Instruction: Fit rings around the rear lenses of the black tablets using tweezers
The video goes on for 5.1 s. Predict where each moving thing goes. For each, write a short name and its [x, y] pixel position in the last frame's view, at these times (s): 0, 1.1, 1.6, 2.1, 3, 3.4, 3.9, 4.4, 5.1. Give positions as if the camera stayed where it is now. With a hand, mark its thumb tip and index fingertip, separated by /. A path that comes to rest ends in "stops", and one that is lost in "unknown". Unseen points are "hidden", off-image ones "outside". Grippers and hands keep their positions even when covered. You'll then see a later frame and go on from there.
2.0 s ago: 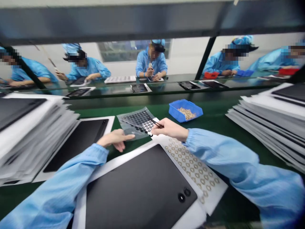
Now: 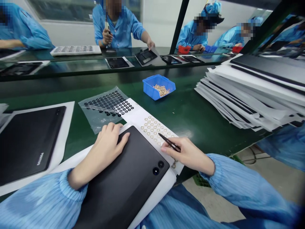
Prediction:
black tweezers: [170, 142] [167, 135] [173, 135] [178, 116] [158, 106] [179, 148] [180, 153] [181, 154] [192, 166]
black tablet on white foam sheet: [122, 181] [82, 155] [24, 140] [32, 136] stops
gold adhesive ring: hidden hidden hidden hidden [146, 119] [164, 170] [159, 173] stops
black lens ring: [161, 164] [113, 113] hidden hidden hidden hidden hidden hidden hidden
left hand: [128, 133]/[123, 127] [78, 107]/[76, 115] [16, 116]/[13, 117] unknown
right hand: [162, 149]/[164, 154] [155, 141]/[159, 152] [162, 142]/[167, 150] [169, 106]/[169, 125] [151, 105]/[153, 110] [171, 145]/[173, 153] [171, 153]/[172, 160] [171, 155]/[173, 162] [178, 167]/[177, 164]

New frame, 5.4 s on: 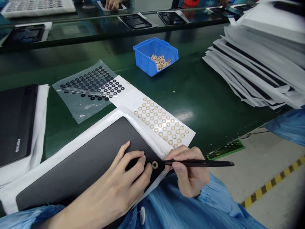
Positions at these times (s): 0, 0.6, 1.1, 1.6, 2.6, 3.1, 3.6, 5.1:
black tweezers: [198, 163] [207, 24] [136, 37] [94, 89] [89, 90] [90, 92] [95, 72] [163, 164]
gold adhesive ring: [155, 165] [161, 64] hidden hidden hidden hidden hidden hidden
left hand: [145, 182]/[154, 167] [142, 174]/[147, 170] [112, 132]/[115, 136] [67, 103]/[66, 110] [89, 93]/[93, 96] [90, 94]/[94, 96] [71, 98]/[67, 112] [136, 149]/[124, 158]
right hand: [172, 162]/[175, 160] [186, 27]/[185, 36] [132, 46]/[134, 51] [91, 94]/[98, 94] [88, 95]/[94, 99] [92, 96]/[96, 99] [93, 89]/[100, 93] [160, 168]/[164, 171]

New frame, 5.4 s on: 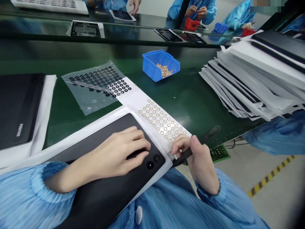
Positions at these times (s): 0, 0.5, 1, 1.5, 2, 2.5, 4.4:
black tweezers: [195, 146] [188, 151] [187, 151] [188, 150] [136, 85] [87, 89] [156, 79]
black tablet on white foam sheet: [95, 169] [95, 169] [95, 169] [95, 169] [95, 169] [95, 169] outside
left hand: [146, 151]/[148, 153] [145, 158]/[156, 159] [145, 157]/[156, 159] [144, 156]/[155, 160] [142, 157]/[145, 159] [142, 158]/[145, 156] outside
right hand: [186, 136]/[173, 154] [174, 148]/[174, 156] [172, 148]/[172, 155] [170, 148]/[171, 152] [114, 100]/[126, 99] [84, 99]/[87, 98] [143, 77]/[148, 96]

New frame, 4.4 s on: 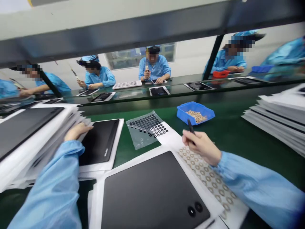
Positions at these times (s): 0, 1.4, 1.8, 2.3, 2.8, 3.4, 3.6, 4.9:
black tweezers: [192, 130] [206, 139] [222, 185] [222, 184] [225, 187] [244, 204] [242, 206] [173, 118]
gold adhesive ring: hidden [189, 152] [202, 203] [202, 203] [202, 203] [202, 204] [202, 204] hidden
left hand: [98, 120]/[95, 121] [183, 155]/[184, 148] [183, 183]/[190, 177] [185, 216]/[200, 217] [188, 216]/[199, 216] [190, 215]/[202, 208] [188, 213]/[202, 208] [157, 149]/[158, 152]
right hand: [182, 130]/[185, 142] [197, 138]/[200, 142] [212, 181]/[211, 190] [212, 181]/[213, 190] [212, 187]/[212, 193] [219, 203]/[222, 198] [216, 205]/[219, 199] [170, 119]/[172, 121]

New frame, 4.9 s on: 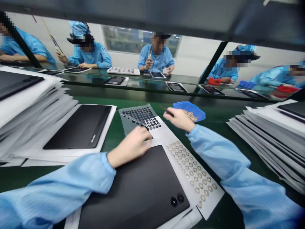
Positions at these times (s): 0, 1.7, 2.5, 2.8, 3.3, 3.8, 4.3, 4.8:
black tweezers: [169, 113] [142, 113] [142, 115] [142, 115] [144, 116] [163, 113] [193, 184] [192, 185]
black lens ring: hidden hidden hidden hidden hidden [159, 126] [181, 196] [181, 196]
right hand: [166, 113]/[168, 116] [137, 118]/[137, 120] [136, 118]/[137, 120] [137, 118]/[138, 120] [136, 118]/[137, 120] [162, 128]/[161, 131] [185, 196]/[187, 198] [185, 199]/[189, 202]

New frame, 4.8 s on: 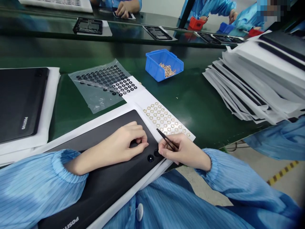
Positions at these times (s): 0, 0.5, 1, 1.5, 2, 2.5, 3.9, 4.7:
black tweezers: [167, 140] [167, 145] [189, 148] [191, 153] [192, 155] stops
left hand: [147, 142]/[143, 148] [147, 142]/[144, 148] [147, 156]/[157, 153] [148, 157]/[158, 153] [148, 156]/[158, 154] [148, 156]/[158, 154] [147, 157]/[154, 156] [147, 157]/[155, 156]
right hand: [161, 153]/[164, 155] [159, 148]/[166, 153] [171, 148]/[171, 151] [166, 151]/[172, 155] [165, 151]/[170, 155] stops

